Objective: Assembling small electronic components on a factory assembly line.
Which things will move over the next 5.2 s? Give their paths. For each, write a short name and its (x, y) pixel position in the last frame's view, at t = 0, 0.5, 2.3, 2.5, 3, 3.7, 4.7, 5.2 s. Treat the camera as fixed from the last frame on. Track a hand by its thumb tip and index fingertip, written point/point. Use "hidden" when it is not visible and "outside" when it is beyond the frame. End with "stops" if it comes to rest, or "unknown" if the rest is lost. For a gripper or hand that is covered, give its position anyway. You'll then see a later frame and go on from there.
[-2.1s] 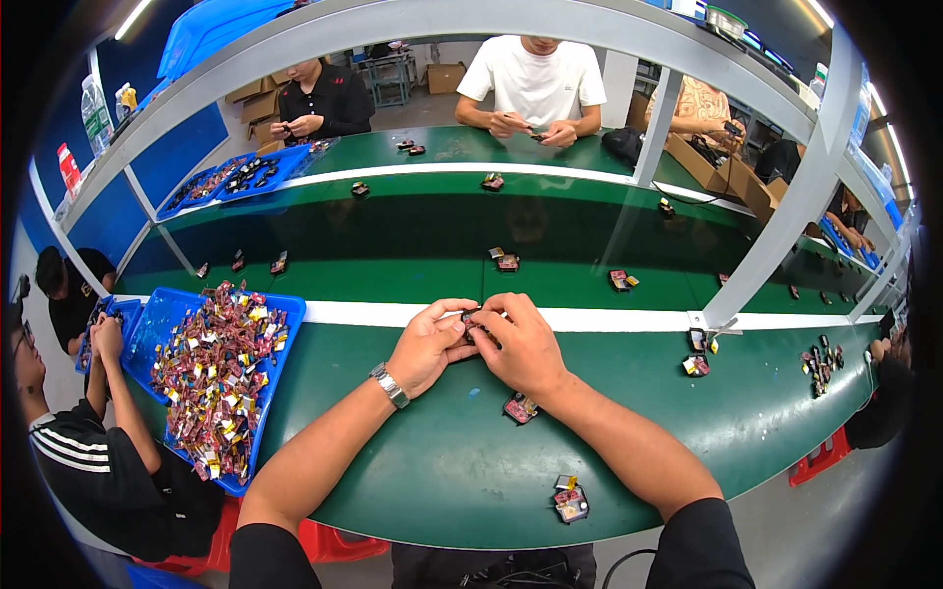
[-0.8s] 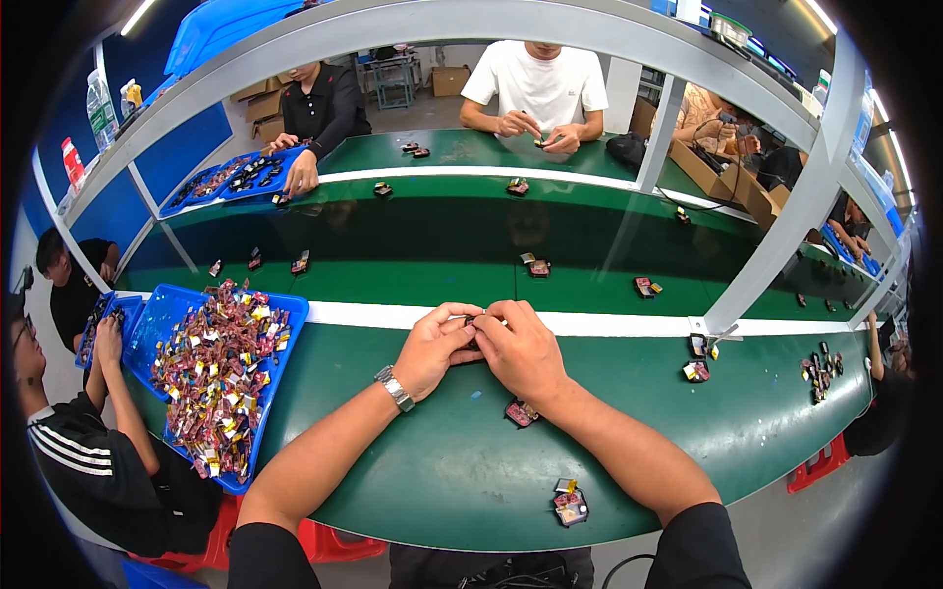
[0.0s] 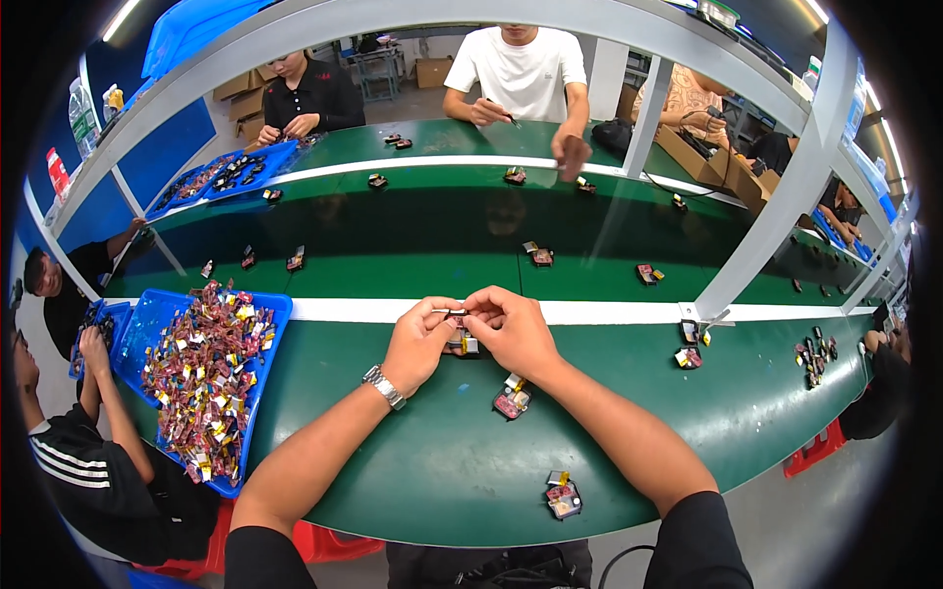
black casing with red circuit board: (461, 333) (538, 282) stops
black casing with red circuit board: (541, 256) hidden (470, 318) stops
right hand: (470, 318)/(469, 310) (518, 252)/(530, 240) (487, 324)/(481, 312) (482, 327)/(475, 316) (485, 329)/(481, 322) (480, 327)/(479, 326) (472, 330)/(467, 321) (474, 329)/(468, 322)

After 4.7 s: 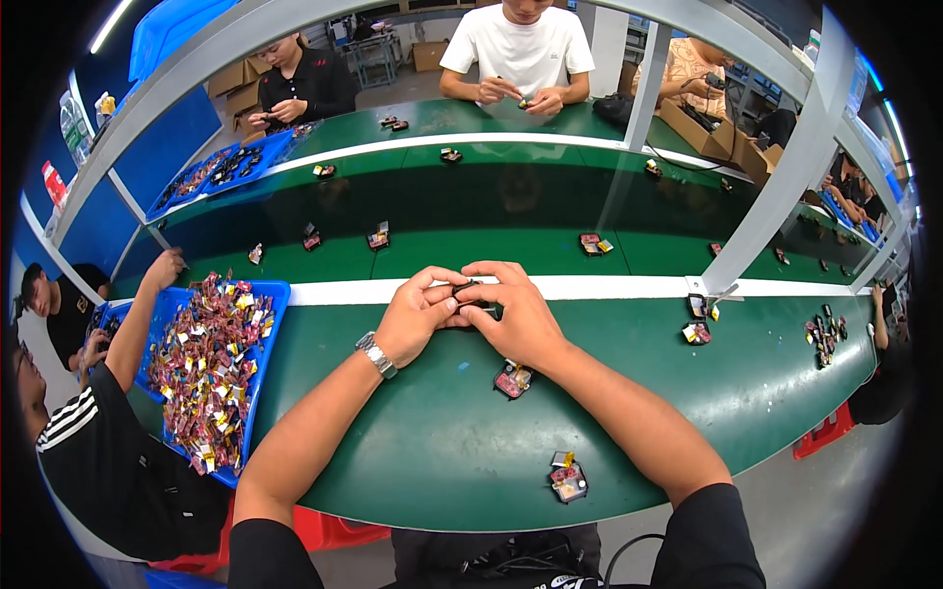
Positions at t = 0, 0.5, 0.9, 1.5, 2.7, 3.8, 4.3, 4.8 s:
black casing with red circuit board: (469, 296) (473, 295) (476, 295) (465, 287) (474, 291) hidden (585, 226) (585, 226)
black casing with red circuit board: (379, 237) (379, 237) (379, 237) (379, 237) (379, 237) (379, 237) (456, 261) (465, 280)
left hand: (458, 299)/(462, 280) (456, 298)/(461, 279) (457, 299)/(463, 279) (453, 292)/(460, 275) (454, 291)/(461, 280) (432, 272)/(437, 267) (443, 244)/(457, 258) (459, 278)/(470, 260)
right hand: (470, 307)/(465, 298) (473, 307)/(466, 299) (478, 305)/(470, 298) (475, 306)/(466, 295) (469, 300)/(470, 287) (490, 229)/(510, 210) (475, 280)/(477, 236) (477, 296)/(475, 263)

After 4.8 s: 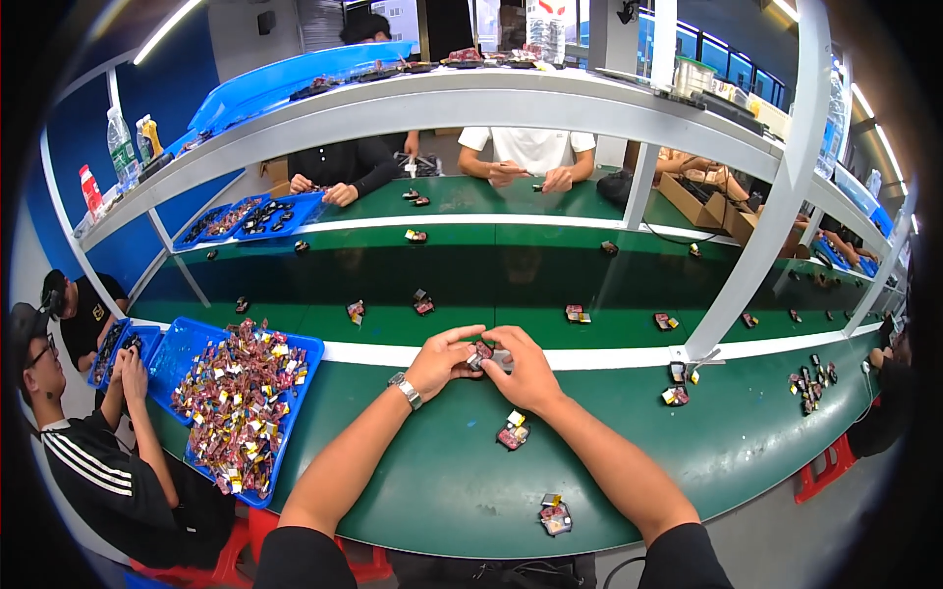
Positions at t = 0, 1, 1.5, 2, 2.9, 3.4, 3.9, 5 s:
left hand: (473, 346)/(483, 331) (477, 364)/(481, 344) (478, 368)/(484, 350) (480, 377)/(488, 357) (477, 369)/(484, 350) (475, 370)/(482, 349) (480, 375)/(486, 353) (470, 368)/(479, 353)
right hand: (488, 363)/(487, 335) (483, 366)/(489, 355) (488, 371)/(492, 357) (492, 375)/(490, 364) (493, 378)/(488, 363) (494, 373)/(490, 363) (489, 377)/(488, 371) (480, 379)/(476, 371)

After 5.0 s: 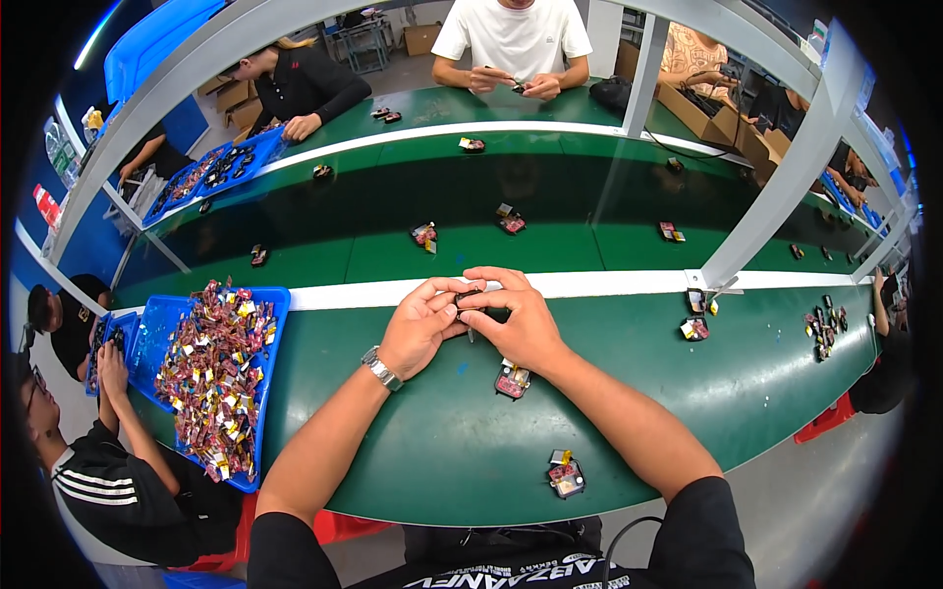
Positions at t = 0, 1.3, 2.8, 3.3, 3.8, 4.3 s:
black casing with red circuit board: (467, 303) (475, 302) (400, 240) (467, 235) stops
black casing with red circuit board: (511, 221) (511, 221) (550, 225) (473, 308) (475, 315) (480, 316)
left hand: (456, 304)/(466, 284) (448, 298)/(459, 284) (399, 233)/(397, 218) (463, 302)/(477, 286) (465, 312)/(475, 294) (469, 321)/(482, 296)
right hand: (469, 316)/(464, 306) (474, 311)/(473, 301) (548, 246)/(562, 204) (493, 320)/(481, 289) (491, 325)/(487, 316) (486, 324)/(482, 317)

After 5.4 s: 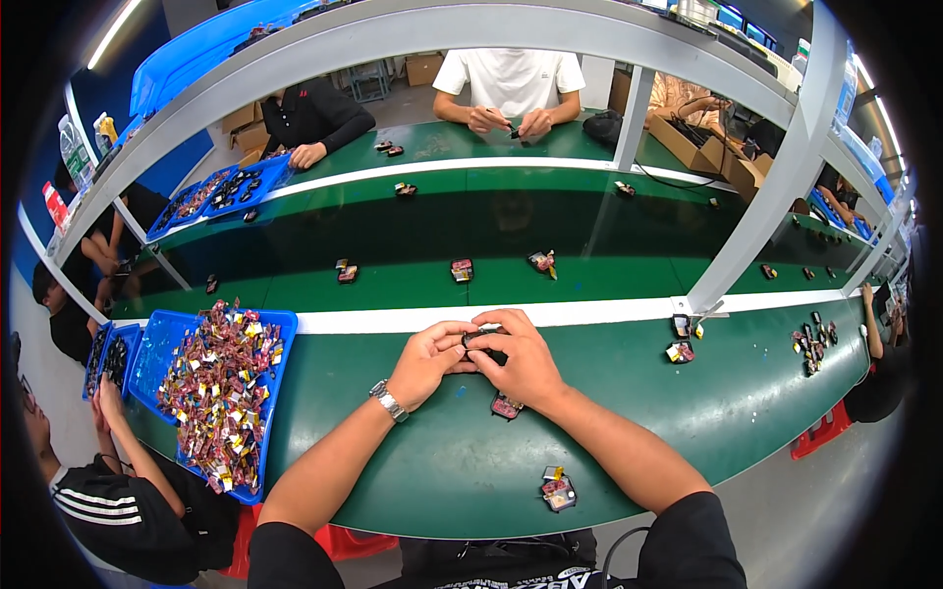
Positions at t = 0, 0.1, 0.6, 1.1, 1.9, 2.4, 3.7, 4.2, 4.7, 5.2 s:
black casing with red circuit board: (476, 343) (476, 343) (473, 340) (475, 338) (468, 343) (474, 333) (704, 261) stops
black casing with red circuit board: (542, 262) (542, 262) (542, 262) (542, 262) (542, 262) (542, 262) (470, 364) (451, 350) (467, 345) (480, 351)
left hand: (463, 345)/(475, 328) (461, 346)/(475, 328) (460, 344)/(472, 325) (462, 343)/(472, 323) (462, 341)/(470, 325) (460, 337)/(465, 314) (467, 339)/(494, 347) (464, 345)/(475, 321) (470, 356)/(482, 325) (470, 353)/(483, 335)
right hand: (477, 352)/(474, 344) (476, 353)/(474, 345) (478, 356)/(471, 344) (475, 353)/(470, 344) (479, 348)/(476, 341) (475, 350)/(474, 330) (499, 380)/(479, 319) (490, 357)/(492, 344) (484, 355)/(483, 347) (483, 361)/(482, 357)

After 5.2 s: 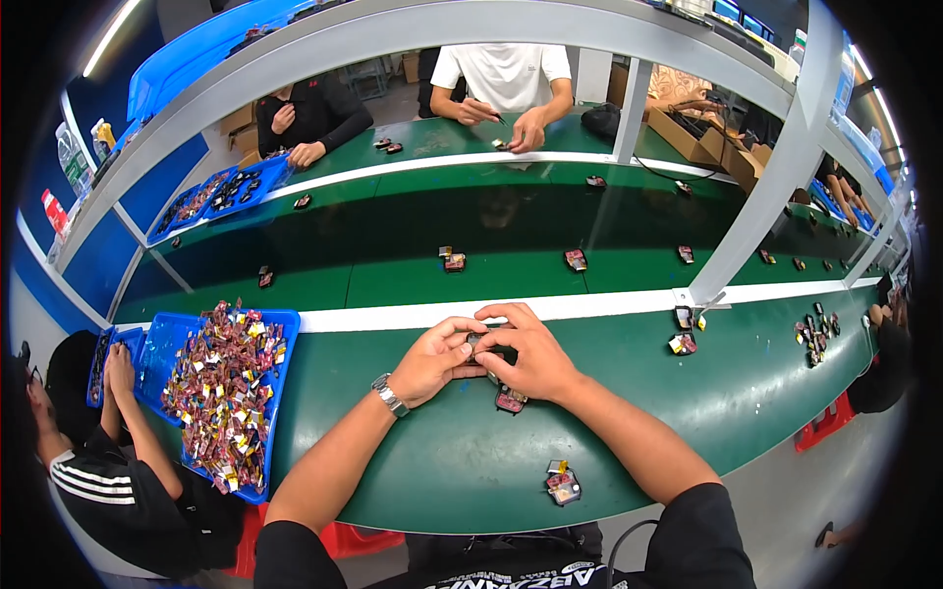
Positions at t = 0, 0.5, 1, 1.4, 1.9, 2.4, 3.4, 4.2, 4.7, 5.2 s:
black casing with red circuit board: (480, 346) (483, 343) (478, 342) (479, 342) (474, 340) (471, 339) (482, 336) (463, 256) (476, 258) (476, 258)
black casing with red circuit board: (454, 261) (454, 261) (454, 261) (454, 261) (454, 261) (454, 261) (454, 261) (454, 261) (488, 326) (468, 353)
left hand: (473, 349)/(485, 331) (463, 340)/(480, 327) (463, 341)/(470, 326) (458, 340)/(467, 327) (464, 336)/(472, 320) (467, 334)/(476, 321) (475, 339)/(482, 322) (459, 244)/(457, 237) (439, 312)/(461, 318) (464, 351)/(473, 330)
right hand: (485, 357)/(484, 353) (477, 354)/(474, 346) (474, 354)/(468, 341) (478, 352)/(472, 342) (480, 345)/(476, 335) (484, 345)/(481, 335) (485, 340)/(490, 325) (533, 273)/(564, 253) (504, 337)/(496, 292) (482, 357)/(477, 333)

